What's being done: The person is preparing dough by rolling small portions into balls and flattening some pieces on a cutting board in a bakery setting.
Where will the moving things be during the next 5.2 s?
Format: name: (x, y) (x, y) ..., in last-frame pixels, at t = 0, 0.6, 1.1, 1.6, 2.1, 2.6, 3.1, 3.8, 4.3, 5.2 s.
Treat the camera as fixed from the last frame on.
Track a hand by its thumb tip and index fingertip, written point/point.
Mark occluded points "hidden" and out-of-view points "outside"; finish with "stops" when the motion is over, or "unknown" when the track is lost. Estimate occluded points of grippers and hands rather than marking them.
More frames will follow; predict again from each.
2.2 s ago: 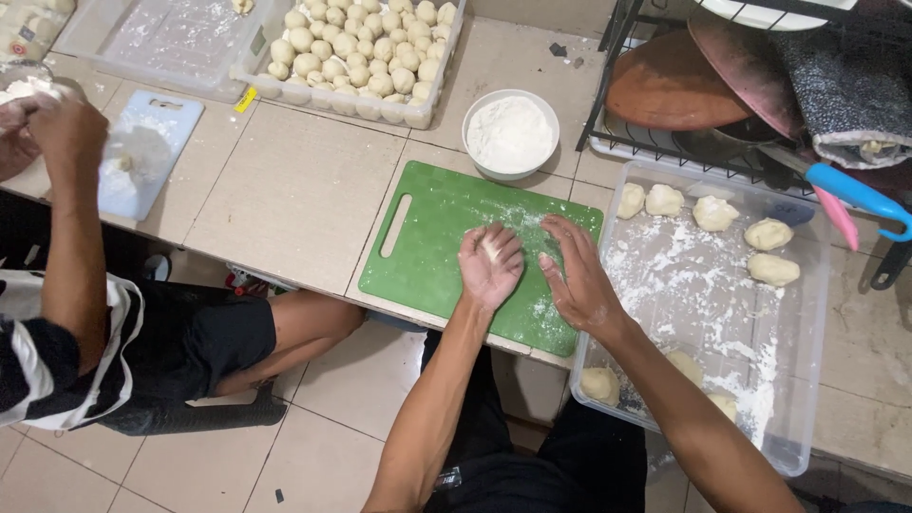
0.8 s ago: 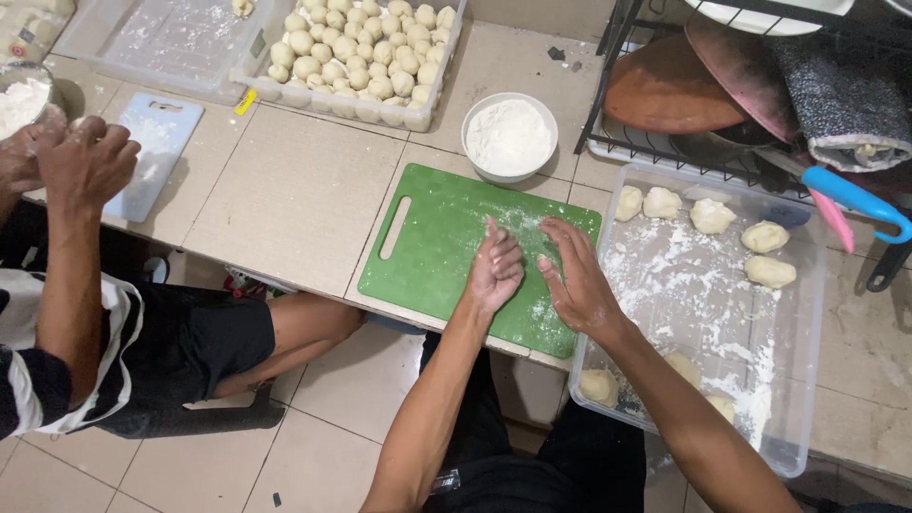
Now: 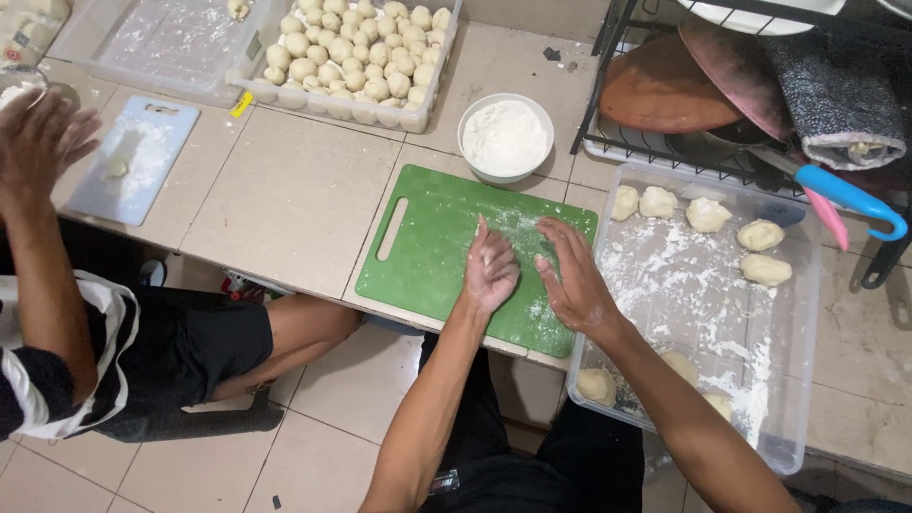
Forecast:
small round dough ball: hidden (495, 251) (512, 238) (494, 263) (492, 250) (487, 254) (482, 259) (501, 284) hidden hidden
left hand: (481, 222)/(482, 248) (490, 222)/(497, 232) (504, 226)/(512, 211) (486, 222)/(484, 250) (491, 225)/(493, 233) (480, 228)/(476, 259) (472, 223)/(483, 256) (494, 244)/(501, 275) (512, 329)/(519, 300) (471, 384)/(525, 365)
right hand: (540, 258)/(535, 228) (541, 257)/(534, 226) (539, 257)/(533, 227) (540, 259)/(533, 230) (540, 259)/(534, 229) (540, 260)/(533, 230) (541, 264)/(533, 232) (523, 275)/(522, 240) (490, 350)/(487, 295) (478, 474)/(471, 388)

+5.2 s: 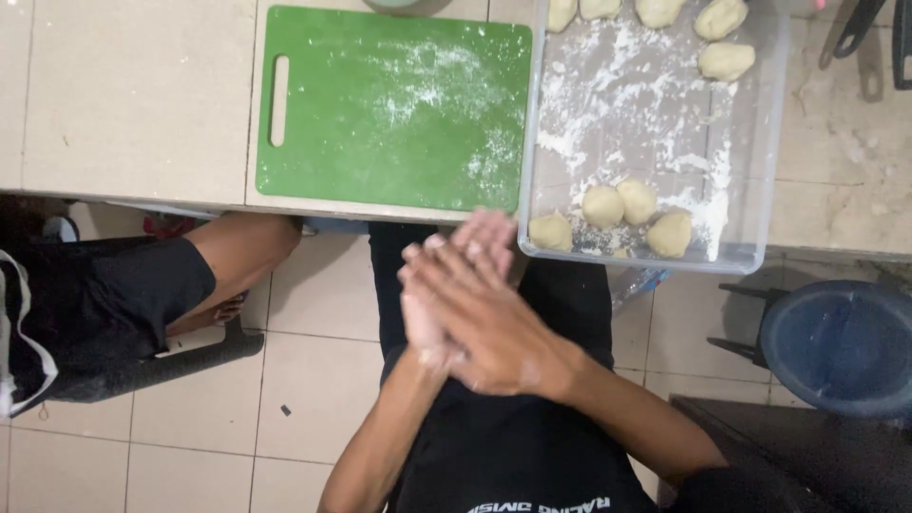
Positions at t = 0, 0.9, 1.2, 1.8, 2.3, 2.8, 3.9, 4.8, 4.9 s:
small round dough ball: hidden (449, 236) (474, 199) hidden hidden hidden (467, 216) (511, 162) (506, 150)
left hand: (401, 260)/(463, 226) (422, 168)/(448, 208) (471, 163)/(483, 162) (442, 151)/(482, 114) (494, 202)/(517, 166) (480, 194)/(513, 179) (464, 190)/(469, 179) (447, 140)/(463, 105) (443, 133)/(456, 100)
right hand: (427, 351)/(407, 265) (440, 247)/(435, 168) (441, 203)/(446, 117) (427, 249)/(410, 168) (440, 207)/(445, 108) (423, 262)/(404, 175) (461, 237)/(450, 179) (533, 124)/(510, 138) (523, 125)/(497, 112)

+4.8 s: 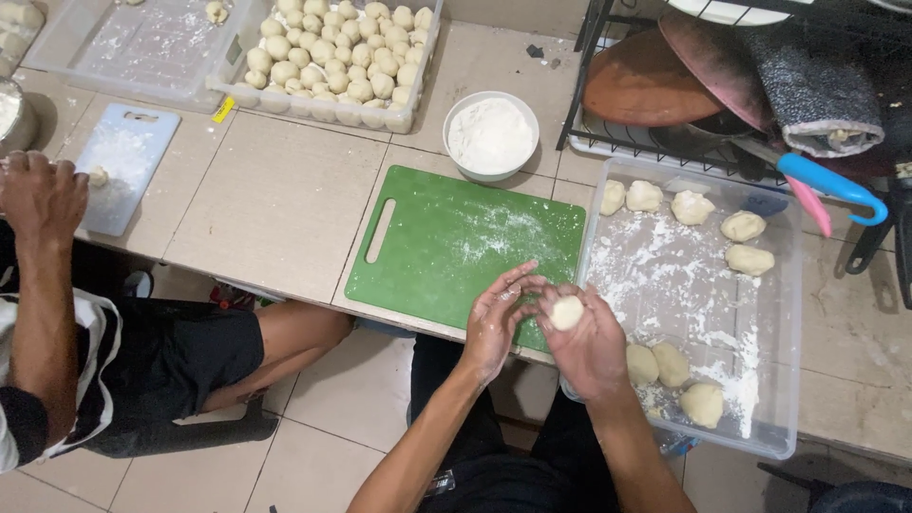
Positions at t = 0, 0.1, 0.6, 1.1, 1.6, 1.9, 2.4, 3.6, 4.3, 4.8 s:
small round dough ball: (566, 312) (562, 302) (587, 320) (589, 307) (564, 296) (581, 303) (502, 295) (432, 256) (343, 35) hidden
left hand: (516, 286)/(532, 261) (512, 279)/(526, 256) (509, 276)/(522, 262) (512, 280)/(528, 268) (513, 280)/(530, 271) (514, 278)/(530, 270) (494, 274)/(507, 265) (425, 222)/(429, 249) (357, 41)/(340, 21) (360, 0)/outside
right hand: (587, 285)/(567, 293) (579, 285)/(559, 271) (593, 272)/(593, 308) (603, 273)/(594, 290) (583, 275)/(566, 265) (600, 268)/(589, 289) (530, 277)/(506, 262) (497, 308)/(491, 300) (495, 317)/(492, 311) (490, 318)/(488, 319)

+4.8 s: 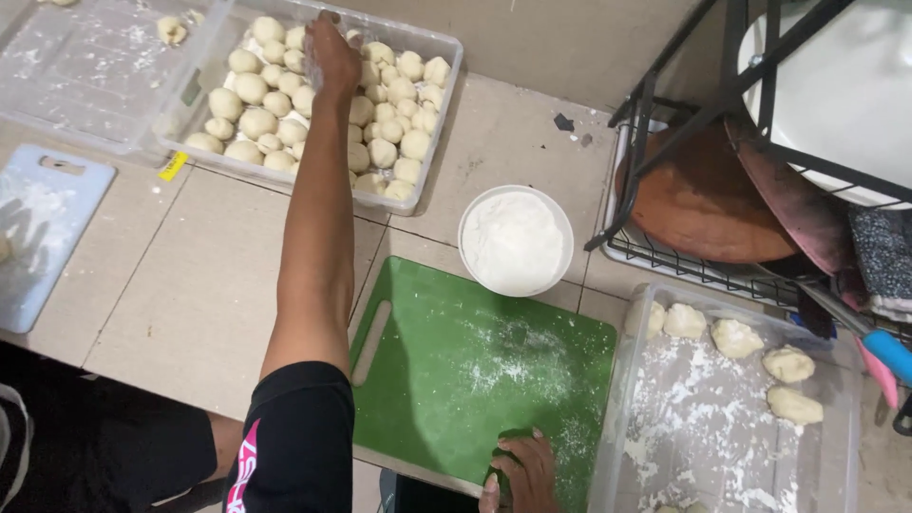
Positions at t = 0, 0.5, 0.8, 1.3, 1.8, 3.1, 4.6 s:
lumpy dough piece: outside outside outside outside (655, 490) (697, 394) (613, 311)
left hand: (355, 36)/(338, 21) (426, 192)/(432, 176) (494, 398)/(505, 380) (485, 424)/(496, 412) (482, 422)/(492, 413) (739, 457)/(695, 394) (511, 378)/(512, 361)
right hand: (499, 474)/(494, 466) (498, 471)/(496, 461) (502, 473)/(501, 461) outside outside/(656, 503) (713, 413)/(708, 380) (615, 322)/(637, 329)

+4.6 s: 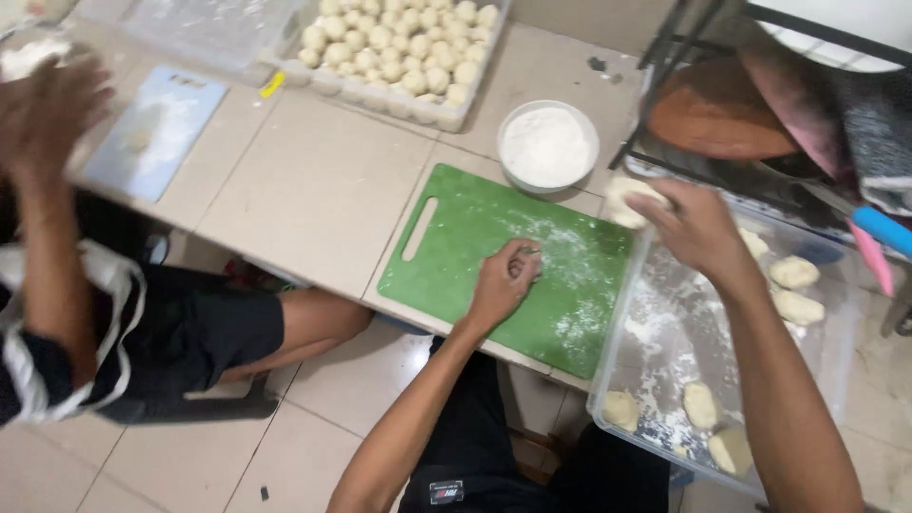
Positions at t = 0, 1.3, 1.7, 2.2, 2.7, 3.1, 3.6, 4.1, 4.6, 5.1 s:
lumpy dough piece: (630, 201) (537, 163) (540, 169) (547, 155) (552, 155) (557, 161) (549, 308) stops
left hand: (537, 257)/(540, 246) (528, 250)/(530, 243) (526, 251)/(528, 245) (524, 250)/(527, 243) (524, 251)/(526, 241) (521, 248)/(525, 239) (538, 264)/(542, 243) (646, 306)/(657, 296) (664, 292)/(680, 286) (718, 313)/(737, 309)
right hand: (629, 199)/(649, 208) (552, 139)/(549, 137) (535, 167)/(534, 158) (543, 148)/(540, 142) (550, 145)/(548, 142) (556, 143)/(554, 141) (583, 272)/(576, 268) (634, 294)/(592, 327) (649, 291)/(613, 332) (706, 310)/(652, 342)

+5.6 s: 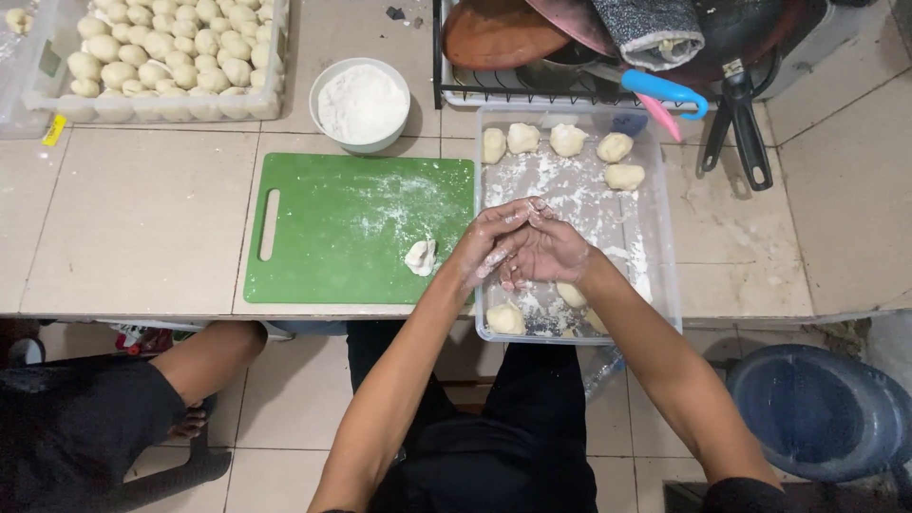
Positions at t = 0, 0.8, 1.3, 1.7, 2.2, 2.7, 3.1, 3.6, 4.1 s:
lumpy dough piece: (420, 256) (420, 256) (420, 256) (427, 251) (432, 222) hidden hidden hidden hidden
left hand: (529, 212)/(547, 196) (526, 205)/(541, 192) (511, 201)/(512, 184) (432, 266)/(432, 241) (426, 201)/(440, 189) (537, 158)/(557, 204) (549, 173)/(548, 173) (573, 198)/(584, 151) (565, 192)/(568, 149)
right hand: (533, 215)/(499, 254) (532, 209)/(499, 246) (526, 215)/(514, 212) (464, 250)/(456, 244) (430, 214)/(421, 173) (555, 167)/(543, 143) (554, 169)/(538, 156) (555, 157)/(542, 158) (562, 168)/(554, 170)

